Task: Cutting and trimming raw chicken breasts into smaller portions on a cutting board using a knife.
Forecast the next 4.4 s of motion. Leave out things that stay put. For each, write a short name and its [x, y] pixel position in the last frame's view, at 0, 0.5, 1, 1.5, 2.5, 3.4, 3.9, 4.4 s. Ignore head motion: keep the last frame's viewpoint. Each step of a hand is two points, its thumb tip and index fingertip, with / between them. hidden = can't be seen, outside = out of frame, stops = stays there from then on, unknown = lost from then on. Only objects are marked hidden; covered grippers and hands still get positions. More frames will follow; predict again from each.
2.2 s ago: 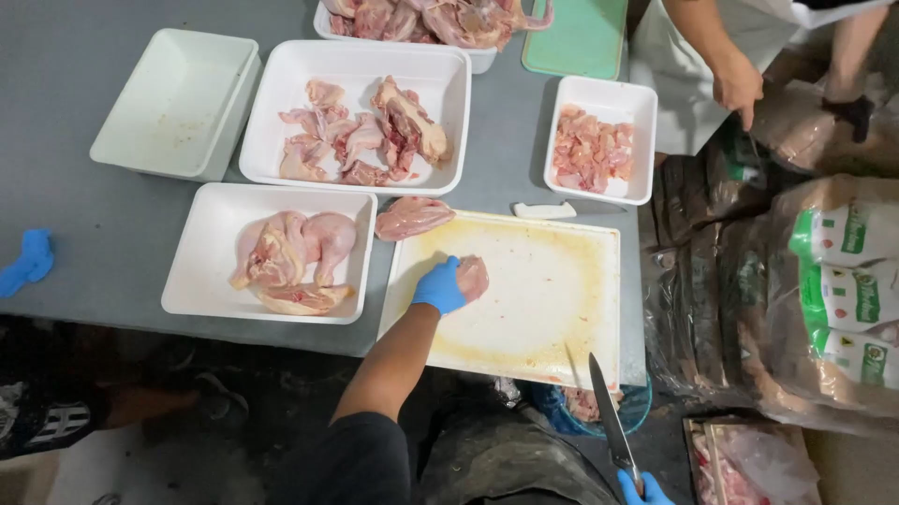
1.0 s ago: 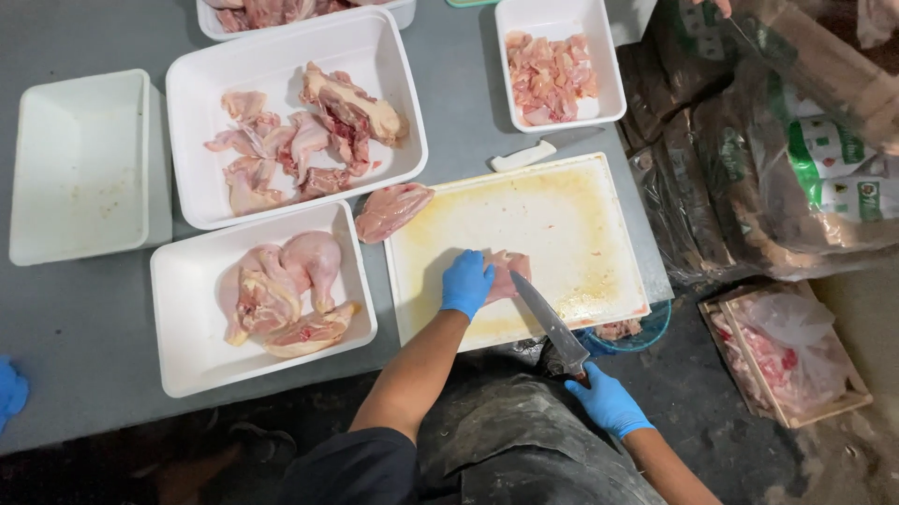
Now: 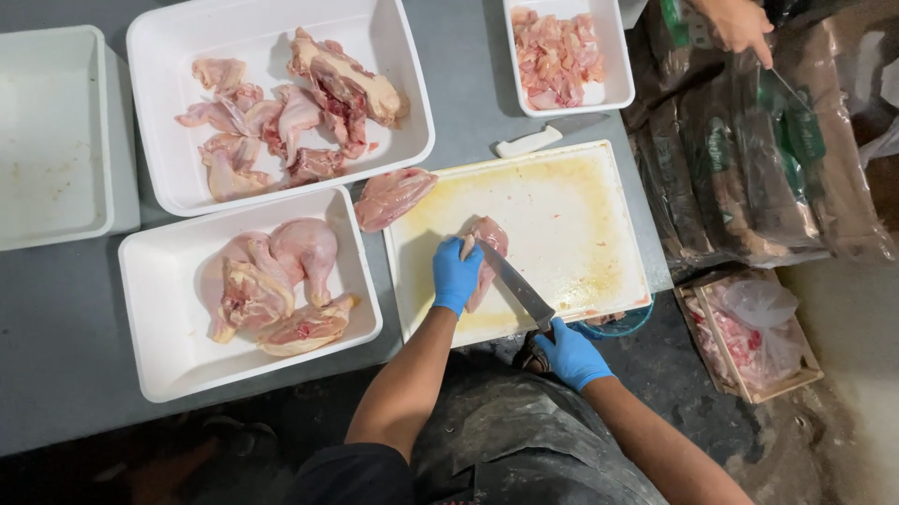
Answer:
large chef's knife: [525, 295] [505, 286] [499, 277] [620, 301] [588, 288] [569, 303] [567, 319] [595, 341]
boneless chicken breast: [482, 260] [471, 256] [459, 250] stops
small chicken tenderloin: [468, 247] [444, 246] [413, 248] [562, 237] hidden [579, 239] [576, 242] [563, 237]
left hand: [477, 248]/[471, 255] [454, 240]/[456, 248] [433, 250]/[419, 246] [568, 272]/[557, 231] [574, 255]/[570, 223] [567, 256]/[566, 225] [566, 256]/[566, 225] [549, 249]/[547, 232]
right hand: [533, 337]/[547, 335] [524, 325]/[536, 321] [519, 319]/[527, 320] [607, 352]/[611, 356] [599, 317]/[593, 340] [580, 330]/[577, 352] [582, 354]/[572, 373] [611, 371]/[607, 393]

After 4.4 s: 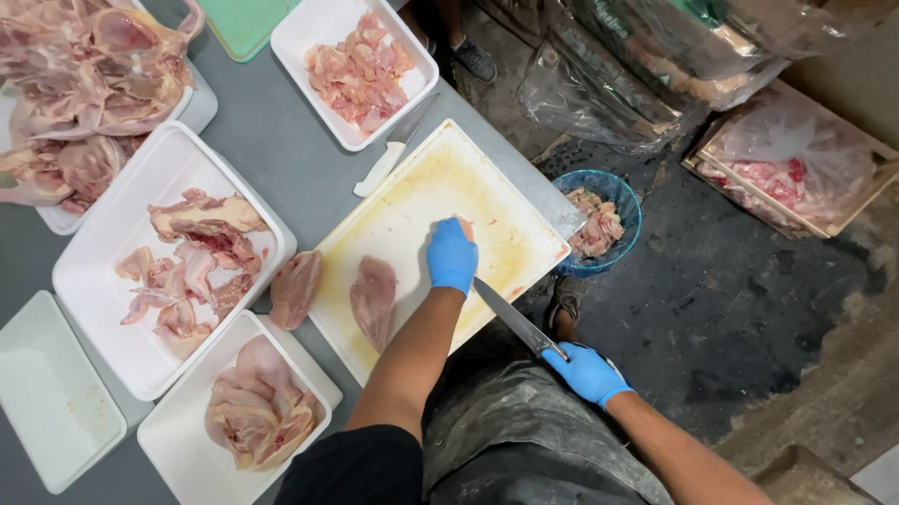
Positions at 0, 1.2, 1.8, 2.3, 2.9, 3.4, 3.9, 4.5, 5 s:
large chef's knife: [521, 325] [525, 307] [575, 280] [568, 267] [540, 317] [522, 320] [491, 277] [487, 303] [475, 315]
boneless chicken breast: [374, 299] [374, 299] [374, 299] [378, 301] [465, 290] [465, 291] [466, 299] stops
small chicken tenderloin: [464, 231] [466, 246] [452, 191] stops
left hand: [467, 243]/[456, 230] [464, 238]/[456, 235] [445, 186]/[432, 185] [423, 265]/[410, 243] [477, 312]/[467, 273] [477, 318]/[474, 283] [478, 320]/[479, 284] [479, 324]/[484, 289] [480, 322]/[487, 288]
right hand: [544, 350]/[557, 369] [552, 338]/[561, 361] [599, 311]/[611, 333] [599, 297]/[614, 316] [561, 364]/[571, 380] [545, 353]/[551, 377] [513, 301]/[525, 326] [509, 320]/[529, 342] [497, 336]/[514, 354]

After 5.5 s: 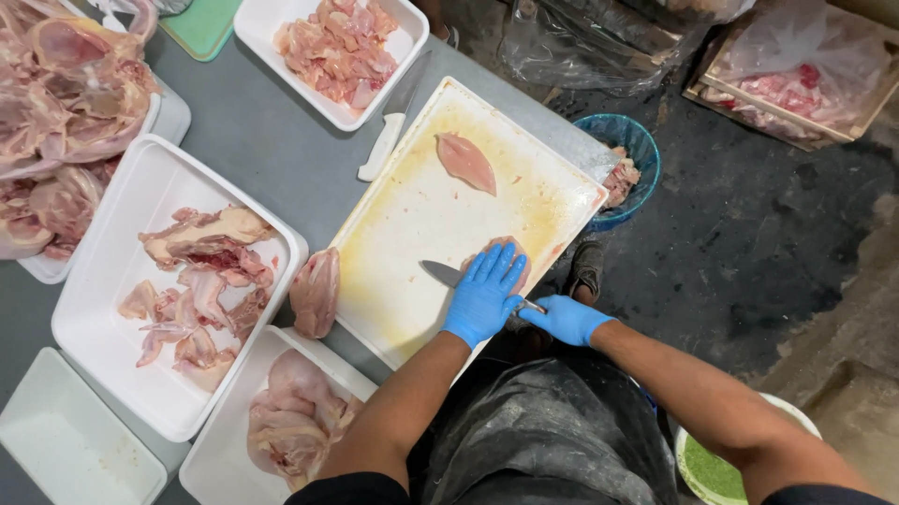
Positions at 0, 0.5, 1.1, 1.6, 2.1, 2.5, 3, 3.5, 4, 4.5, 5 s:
large chef's knife: [489, 290] [485, 310] [564, 367] [586, 344] [480, 338] [548, 362] [566, 296] [570, 288] [535, 252] [522, 259] [514, 275]
thin chicken slice: hidden hidden [508, 249] [489, 287] [450, 357] [462, 319] [465, 161] stops
left hand: [521, 296]/[523, 258] [522, 296]/[523, 257] [501, 260]/[521, 245] [467, 302]/[478, 298] [435, 376]/[436, 363] [446, 342]/[446, 328] [462, 226]/[458, 198] [514, 296]/[511, 257] [514, 297]/[515, 260] stops
right hand: [517, 313]/[534, 328] [515, 330]/[538, 346] [608, 379]/[638, 386] [627, 373]/[624, 381] [513, 357]/[531, 361] [589, 382]/[609, 384] [595, 331]/[609, 357] [600, 314]/[615, 339] [564, 277]/[582, 299] [552, 282]/[575, 300] [542, 295]/[562, 315]

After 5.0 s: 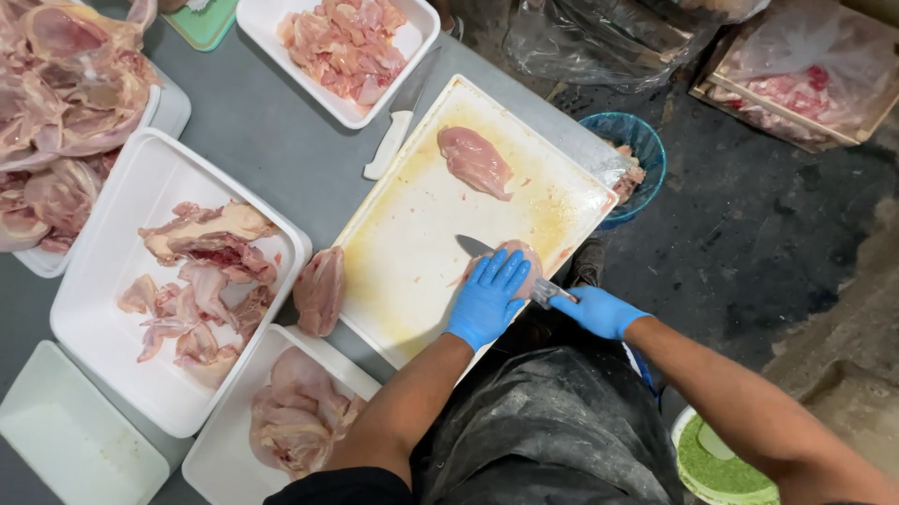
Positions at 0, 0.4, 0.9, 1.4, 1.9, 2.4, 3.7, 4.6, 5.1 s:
large chef's knife: [521, 278] [498, 280] [488, 291] [489, 305] [491, 314] [534, 349] [576, 339] [594, 329] [589, 321]
thin chicken slice: hidden hidden hidden hidden hidden hidden [444, 344] [468, 288] [477, 155]
left hand: [523, 300]/[527, 264] [518, 298]/[524, 262] [520, 298]/[523, 262] [518, 299]/[518, 257] [522, 300]/[522, 257] [523, 297]/[522, 255] [433, 369]/[439, 359] [468, 312]/[475, 303] [510, 266]/[502, 234]
right hand: [549, 299]/[569, 319] [530, 303]/[553, 319] [520, 314]/[543, 331] [518, 322]/[546, 336] [517, 333]/[544, 343] [559, 362]/[580, 372] [609, 371]/[629, 382] [636, 358]/[657, 369] [615, 351]/[629, 374]

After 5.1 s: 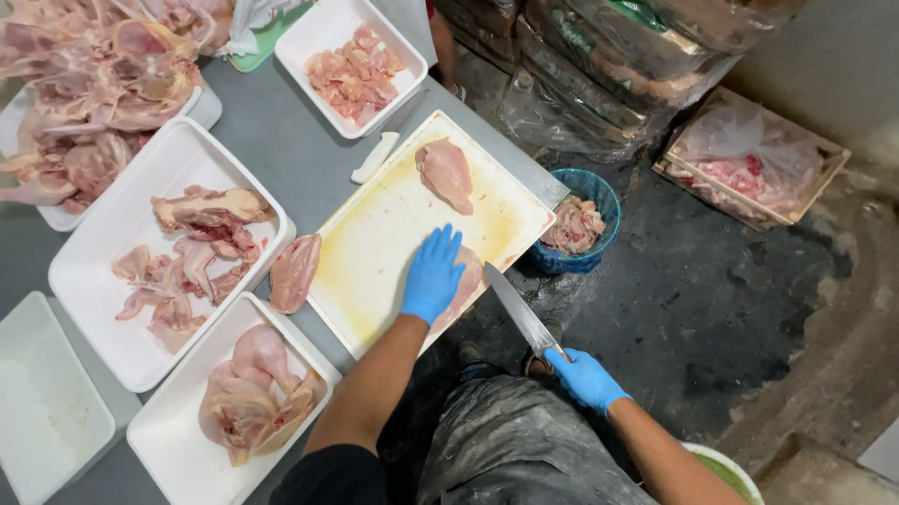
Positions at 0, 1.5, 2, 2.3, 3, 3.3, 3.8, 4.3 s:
large chef's knife: [527, 321] [484, 268] [473, 271] [478, 287] [491, 299] [458, 273] [451, 285] [443, 290]
left hand: [462, 263]/[459, 236] [468, 305]/[477, 269] [467, 302]/[479, 269] [472, 299]/[482, 267] [459, 304]/[461, 272] stops
right hand: [547, 349]/[557, 372] [500, 296]/[514, 318] [493, 293]/[508, 315] [497, 309]/[513, 332] [514, 324]/[533, 345] [473, 299]/[493, 321] [473, 309]/[492, 325] [465, 313]/[485, 326]

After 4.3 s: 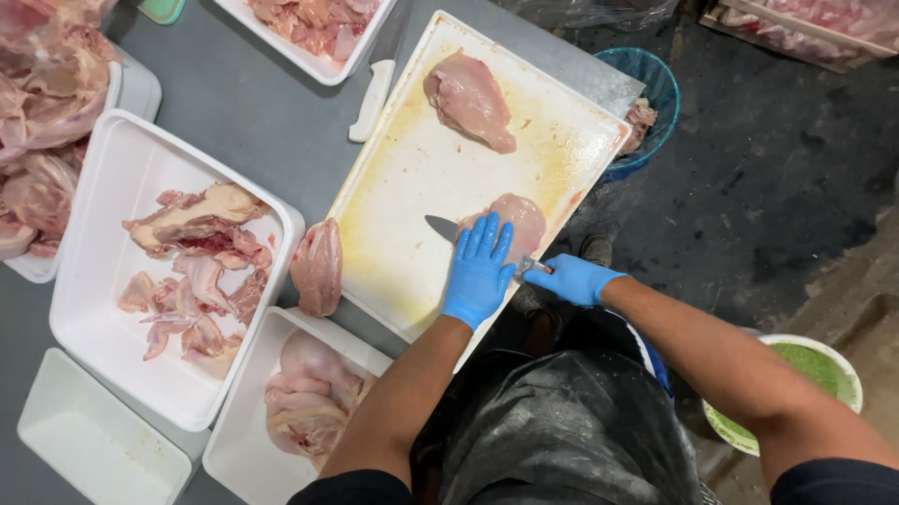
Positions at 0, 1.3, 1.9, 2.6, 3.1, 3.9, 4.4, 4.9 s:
large chef's knife: [494, 254] [513, 314] [585, 365] [566, 271] [544, 229] [549, 265] [542, 268] [534, 273]
wide chicken slice: hidden hidden [518, 210] [461, 103] stops
left hand: [514, 264]/[511, 225] [518, 266]/[513, 224] [503, 242]/[509, 238] [510, 243]/[503, 206] [520, 267]/[521, 227] stops
right hand: [528, 276]/[554, 287] [536, 329]/[571, 342] [613, 395]/[648, 408] [590, 310]/[594, 330] [567, 267]/[571, 293] [576, 298]/[593, 323] [567, 296]/[586, 321] [555, 296]/[581, 320]

